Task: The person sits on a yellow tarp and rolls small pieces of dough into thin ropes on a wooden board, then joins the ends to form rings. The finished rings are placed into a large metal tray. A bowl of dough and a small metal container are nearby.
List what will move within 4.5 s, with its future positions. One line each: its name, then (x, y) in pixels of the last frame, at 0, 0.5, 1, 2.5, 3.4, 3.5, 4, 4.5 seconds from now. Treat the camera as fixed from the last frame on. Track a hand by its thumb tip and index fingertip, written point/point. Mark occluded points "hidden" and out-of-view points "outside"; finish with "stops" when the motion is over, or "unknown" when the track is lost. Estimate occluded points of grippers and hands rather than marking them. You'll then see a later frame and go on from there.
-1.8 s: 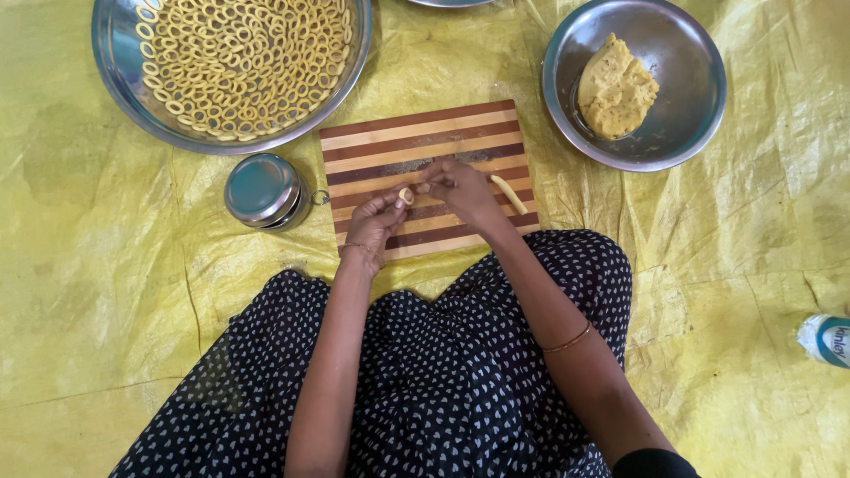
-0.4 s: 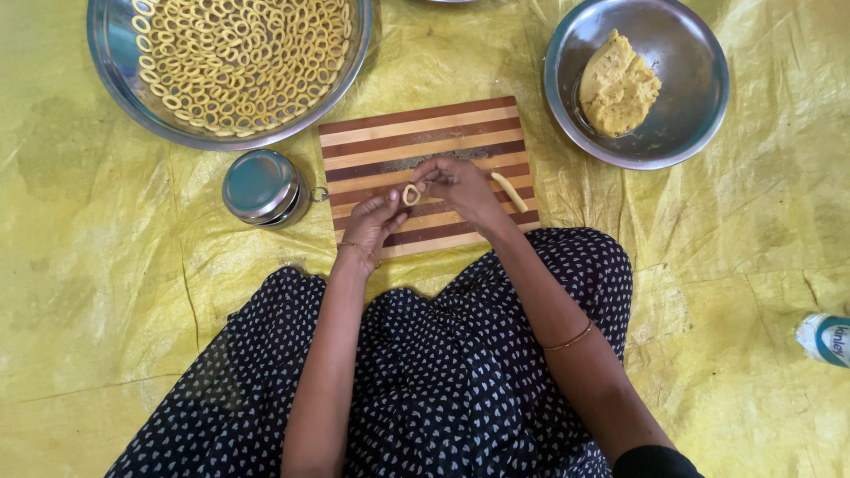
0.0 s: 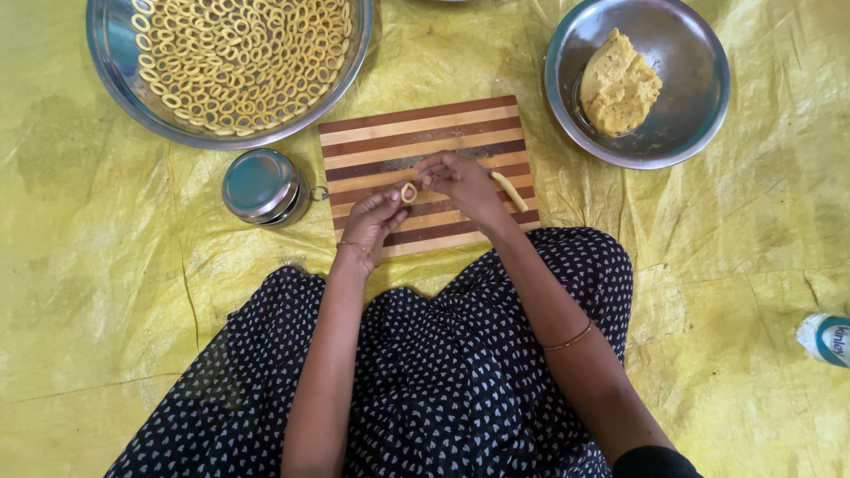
small dough ring: (408, 193) (405, 194) (399, 194) (299, 149) (223, 160) stops
left hand: (400, 192)/(405, 193) (399, 191)/(406, 190) (401, 194)/(405, 196) (301, 153)/(296, 150) (214, 156)/(222, 154) (209, 155)/(219, 154) (178, 162)/(174, 159) (212, 183)/(207, 178)

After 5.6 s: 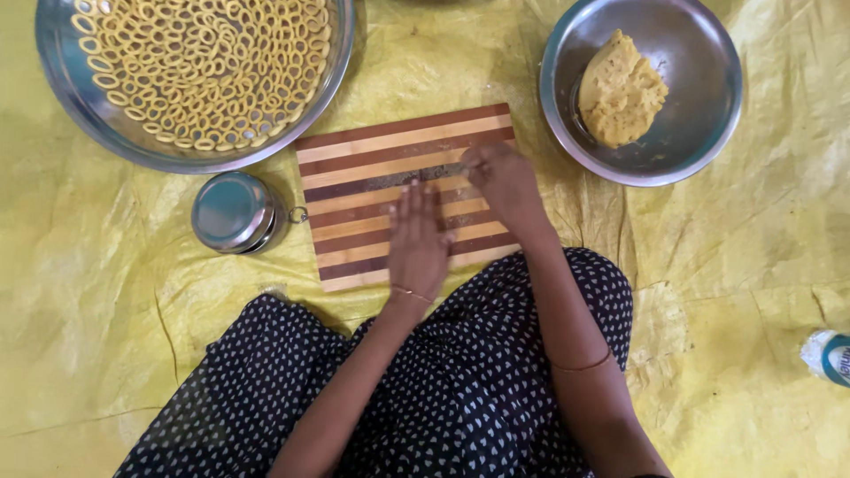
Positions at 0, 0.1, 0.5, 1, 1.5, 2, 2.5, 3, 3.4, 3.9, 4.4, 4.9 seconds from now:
rope of yellow dough: hidden hidden (423, 203) (434, 233) (431, 225) (428, 216) (428, 266) (426, 252) (424, 227) (418, 257) (414, 212) (418, 237)
left hand: (458, 226)/(426, 184) (475, 219)/(440, 174) (455, 124)/(409, 86) (460, 191)/(412, 162) (466, 244)/(416, 214) (457, 152)/(406, 122) (496, 245)/(455, 205) (486, 213)/(441, 178) (473, 157)/(430, 119) (452, 246)/(405, 213) (436, 144)/(385, 117) (419, 210)/(370, 183)
right hand: (466, 173)/(467, 165) (473, 161)/(473, 145) (488, 145)/(490, 133) (482, 149)/(482, 138) (482, 150)/(481, 140) (482, 151)/(479, 143) (479, 148)/(478, 140) (485, 146)/(484, 136) (485, 150)/(481, 141) stops

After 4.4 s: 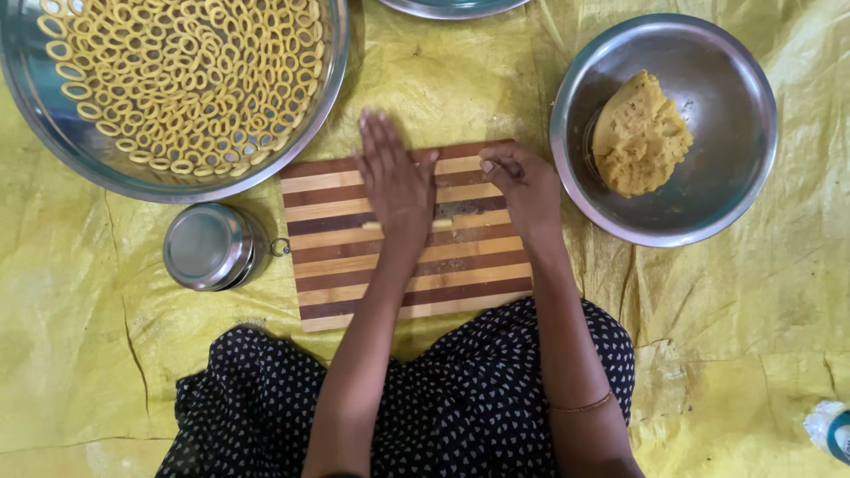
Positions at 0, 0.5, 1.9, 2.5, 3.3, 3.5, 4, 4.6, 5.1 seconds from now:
rope of yellow dough: (406, 224) (408, 254) (402, 255) (402, 216) (407, 238) (404, 238) (404, 254) (404, 278) (400, 224)
left hand: (436, 145)/(380, 111) (412, 221)/(361, 185) (472, 237)/(433, 194) (475, 155)/(427, 112) (399, 151)/(342, 119) (406, 155)/(347, 122) (394, 192)/(341, 162) (403, 244)/(352, 214) (448, 147)/(396, 104)

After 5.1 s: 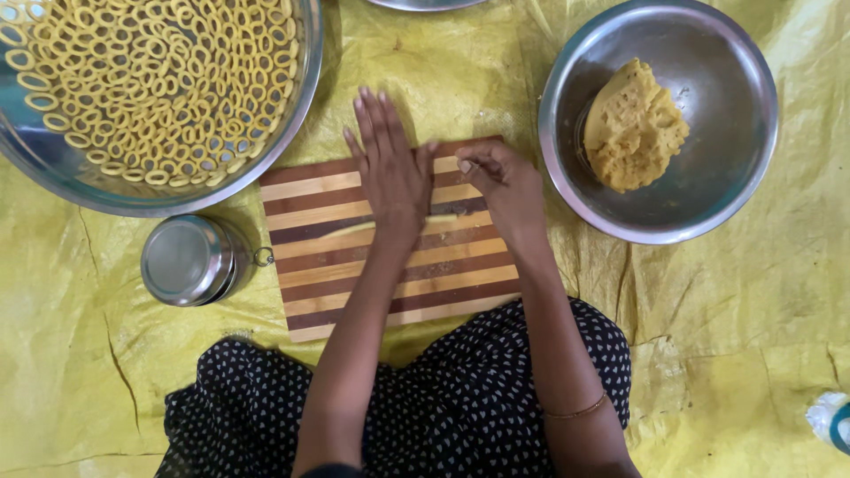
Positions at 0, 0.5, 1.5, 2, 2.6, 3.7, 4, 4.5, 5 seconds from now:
rope of yellow dough: (389, 222) (393, 281) (398, 273) (392, 225) (394, 222) (396, 217) (406, 268) (395, 228) (402, 280)
left hand: (437, 140)/(380, 97) (449, 268)/(401, 226) (482, 259)/(440, 216) (466, 165)/(422, 120) (469, 163)/(427, 113) (474, 155)/(453, 106) (509, 253)/(473, 206) (431, 152)/(380, 112) (449, 256)/(399, 217)

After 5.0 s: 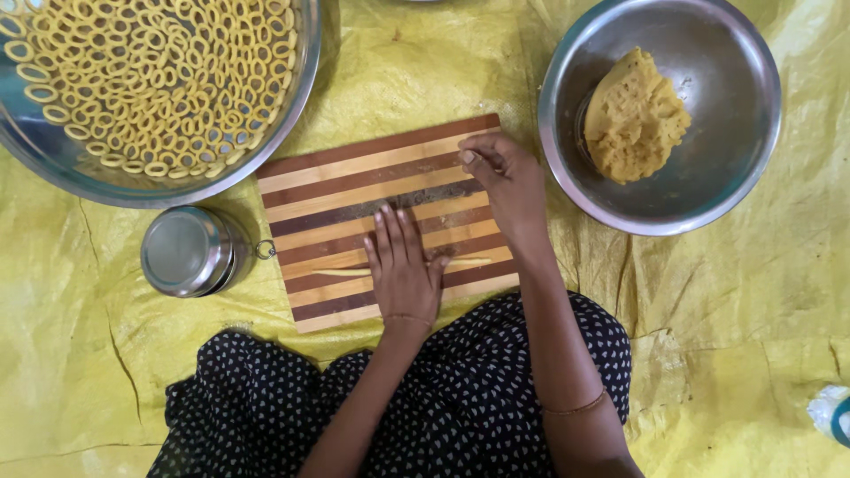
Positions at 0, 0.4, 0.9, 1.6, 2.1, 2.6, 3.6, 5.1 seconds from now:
rope of yellow dough: (401, 268) (396, 206) (399, 255) (399, 250) (396, 219) (398, 266) (401, 247) (402, 265)
left hand: (448, 244)/(398, 205) (422, 111)/(363, 77) (423, 228)/(362, 195) (385, 204)/(324, 180) (383, 130)/(323, 99) (370, 242)/(316, 210) (341, 189)/(280, 164) (409, 235)/(356, 205)

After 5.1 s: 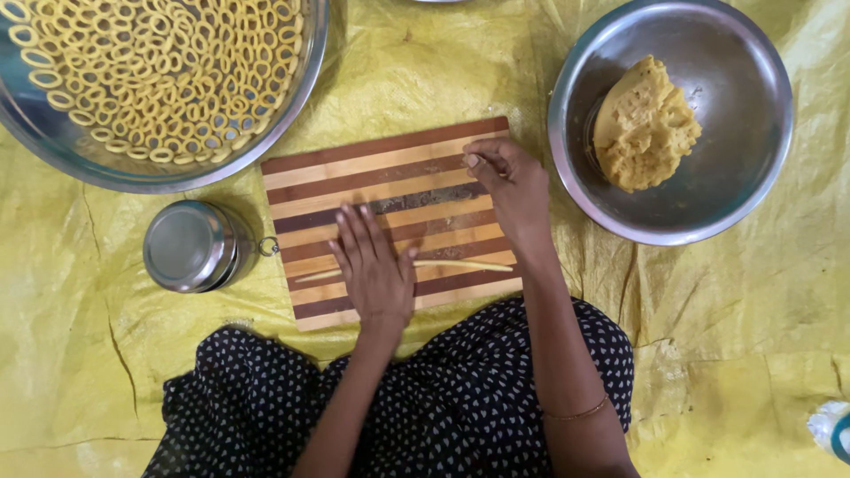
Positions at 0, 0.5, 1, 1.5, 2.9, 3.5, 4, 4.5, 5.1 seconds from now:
rope of yellow dough: (404, 264) (396, 234) (395, 234) (403, 250) (394, 204) (401, 232) (403, 239) (408, 226) (441, 207)
left hand: (412, 234)/(360, 203) (406, 174)/(349, 143) (475, 184)/(431, 139) (470, 222)/(425, 181) (487, 140)/(465, 86) (507, 183)/(485, 139) (485, 272)/(491, 197) (226, 288)/(216, 220) (337, 185)/(346, 173)
right hand: (473, 161)/(470, 149) (473, 157)/(471, 147) (478, 155)/(474, 144) (482, 153)/(478, 142) (499, 143)/(496, 129) (505, 151)/(493, 131) (503, 143)/(500, 131) (369, 242)/(356, 230) (380, 209)/(383, 198)

